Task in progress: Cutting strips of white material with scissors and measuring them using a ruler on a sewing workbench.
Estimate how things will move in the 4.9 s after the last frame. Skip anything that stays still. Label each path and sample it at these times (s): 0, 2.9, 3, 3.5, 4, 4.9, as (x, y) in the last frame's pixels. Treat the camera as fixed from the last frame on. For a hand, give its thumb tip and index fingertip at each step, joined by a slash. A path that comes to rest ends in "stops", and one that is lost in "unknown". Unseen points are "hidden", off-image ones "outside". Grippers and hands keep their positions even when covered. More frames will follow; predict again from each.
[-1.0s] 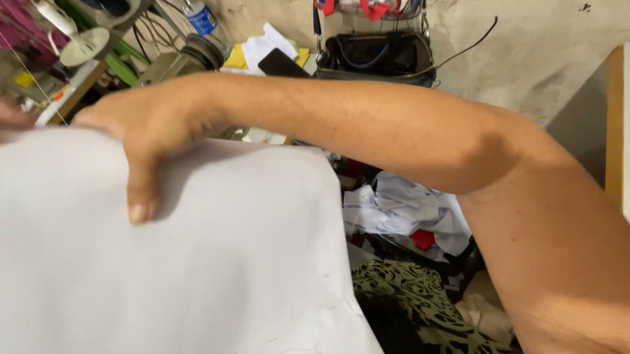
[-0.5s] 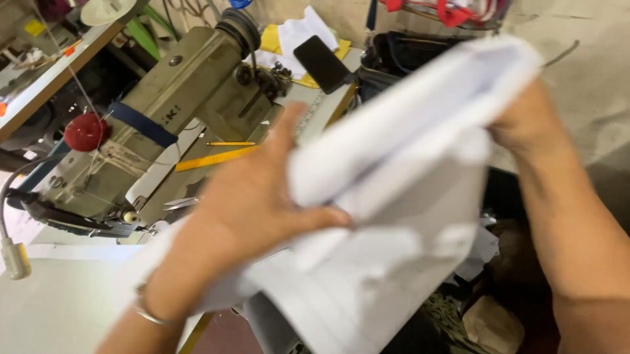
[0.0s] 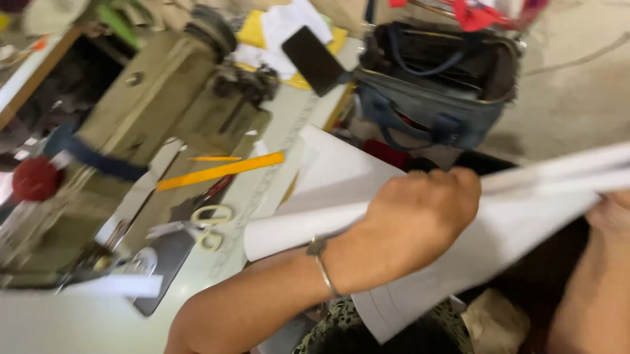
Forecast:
large white sheet of material: (433, 231) hidden hidden hidden (149, 316) (149, 316)
long white strip: (113, 286) (77, 312) (82, 318) (112, 348) (155, 342) (88, 327)
left hand: (437, 203)/(446, 194) outside outside outside/(230, 348) (210, 349)/(221, 343) (97, 332)/(96, 322)
right hand: (586, 179)/(602, 139) (154, 326)/(141, 309) (160, 334)/(152, 317) outside (243, 336)/(239, 329) (159, 331)/(156, 329)

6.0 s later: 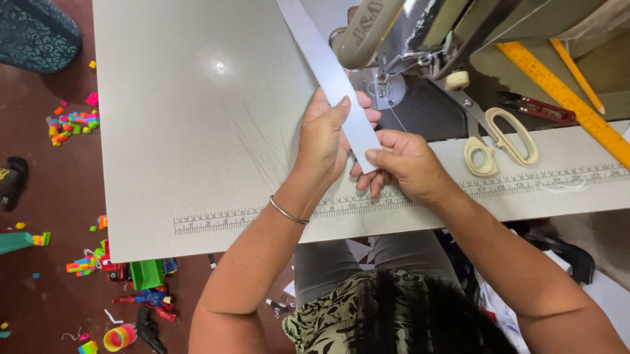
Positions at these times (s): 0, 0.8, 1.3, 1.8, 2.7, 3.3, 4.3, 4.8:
long white strip: (330, 79) (339, 111) (336, 146) (326, 162) (321, 162) (321, 160) (321, 160) (318, 147)
yellow ruler: (568, 103) (568, 103) (514, 170) (478, 214) (434, 211) (450, 210) (441, 211) (430, 205)
left hand: (347, 98)/(350, 87) (365, 182)/(340, 194) (368, 232)/(359, 214) (345, 243)/(341, 234) (336, 234)/(330, 234) stops
right hand: (368, 153)/(355, 149) (519, 139)/(519, 119) unknown

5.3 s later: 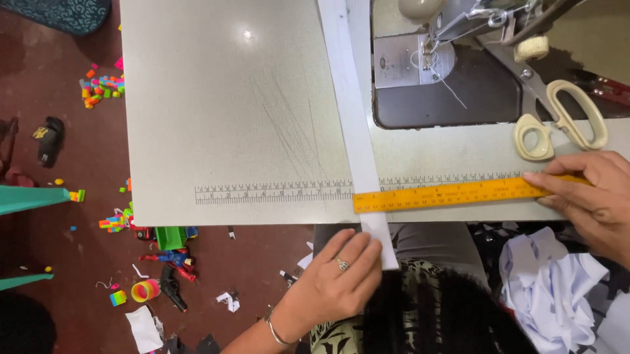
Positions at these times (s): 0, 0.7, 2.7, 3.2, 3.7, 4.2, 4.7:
long white strip: (352, 118) (381, 133) (387, 133) (388, 137) (391, 132) (385, 131) (384, 131)
yellow ruler: (472, 193) (471, 182) (491, 215) (489, 214) (484, 208) (486, 201) (494, 193)
left hand: (379, 261)/(376, 260) (392, 267)/(393, 267) (383, 219)/(392, 207) (385, 219)/(393, 208) (387, 219)/(395, 207) (381, 222)/(391, 209) (380, 218)/(387, 208)
right hand: (548, 193)/(527, 173) (544, 184)/(527, 167) (580, 224)/(572, 200) (567, 219)/(562, 197) (570, 214)/(562, 194) (569, 210)/(561, 184) (487, 218)/(490, 187)

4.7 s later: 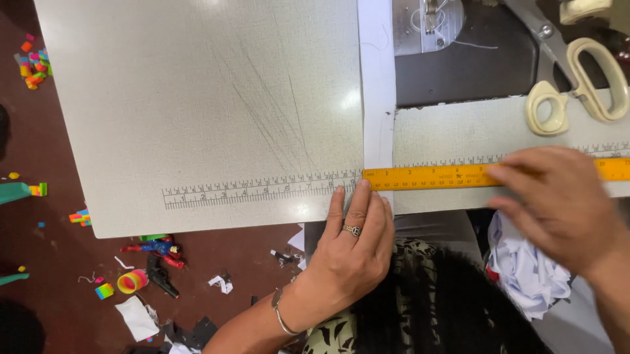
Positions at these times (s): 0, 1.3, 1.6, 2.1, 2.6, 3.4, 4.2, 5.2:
long white strip: (379, 113) (371, 138) (372, 140) (375, 141) (376, 138) (379, 138) (387, 200) (388, 194)
yellow ruler: (497, 174) (498, 163) (493, 165) (494, 167) (498, 164) (513, 164) (514, 156) (492, 149)
left hand: (378, 215)/(385, 201) (392, 229)/(387, 217) (390, 218)/(387, 205) (388, 217)/(388, 206) (379, 221)/(390, 206) (377, 230)/(391, 207) (400, 275)/(399, 264) (390, 206)/(383, 189)
right hand: (489, 201)/(492, 168) (448, 178)/(421, 169) (449, 180)/(425, 169) (452, 180)/(426, 169) (452, 182)/(429, 169) (452, 183)/(431, 168) (453, 163)/(427, 153) (453, 162)/(425, 150)

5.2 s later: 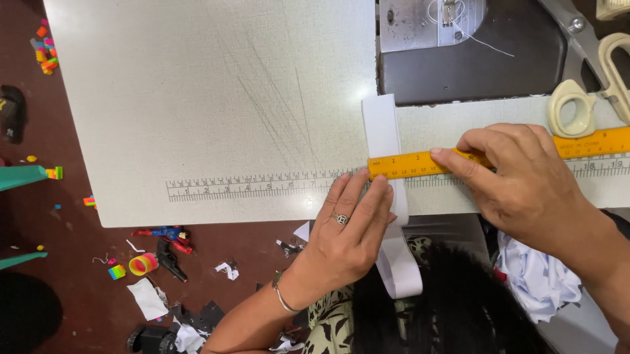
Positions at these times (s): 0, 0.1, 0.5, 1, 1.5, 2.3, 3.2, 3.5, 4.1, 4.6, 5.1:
long white strip: (394, 197) (395, 195) (397, 193) (398, 192) (397, 194) (400, 208) (400, 205) (408, 190) (387, 109) (368, 100) (374, 105)
yellow ruler: (507, 153) (508, 154) (509, 151) (518, 149) (517, 148) (546, 139) (596, 160) stops
cream-handled scissors: (589, 67) (589, 67) (589, 67) (589, 67) (589, 67) (589, 67) (589, 67) (589, 67) (597, 61) (551, 178) (426, 146)
left hand: (395, 209)/(388, 191) (394, 209)/(389, 190) (395, 209)/(391, 188) (394, 206)/(390, 185) (392, 204)/(390, 187) (413, 207)/(390, 189) (388, 186)/(352, 159) (385, 141)/(400, 140) (363, 29)/(311, 93) outside/(299, 54) (337, 5)/(344, 61)
right hand: (464, 165)/(434, 152) (466, 165)/(435, 152) (467, 163)/(437, 151) (466, 161)/(440, 150) (467, 160)/(435, 149) (485, 125)/(481, 110) (418, 239)/(403, 226) (436, 229)/(418, 224) (606, 102)/(623, 39) (543, 216)/(546, 153) (418, 199)/(421, 121)

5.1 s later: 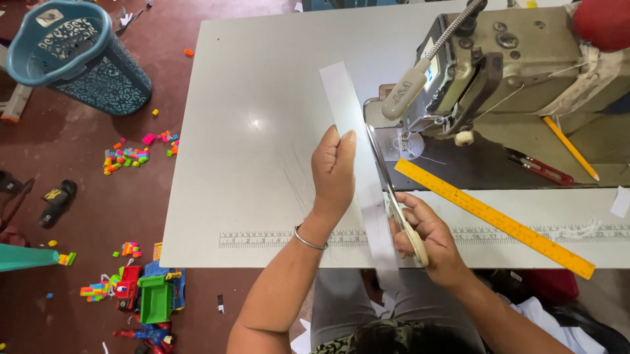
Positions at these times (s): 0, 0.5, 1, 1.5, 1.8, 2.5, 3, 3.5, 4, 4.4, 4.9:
long white strip: (364, 177) (367, 171) (368, 175) (370, 176) (371, 176) (371, 177) (371, 176) (376, 180) (379, 183) (379, 193) (381, 199)
left hand: (346, 133)/(349, 156) (351, 137)/(353, 159) (351, 137)/(354, 159) (352, 138)/(354, 159) (352, 139)/(355, 159) (351, 140)/(356, 157) (357, 141)/(345, 163) (364, 145)/(350, 167) (366, 146)/(353, 169) (352, 120)/(350, 147) (360, 131)/(349, 157)
right hand: (395, 240)/(393, 195) (388, 234)/(388, 193) (386, 232)/(386, 192) (390, 232)/(385, 194) (390, 235)/(385, 194) (387, 234)/(385, 193) (383, 235)/(383, 194) (389, 231)/(390, 191) (390, 235)/(394, 195) (393, 245)/(396, 203) (393, 250)/(395, 206)

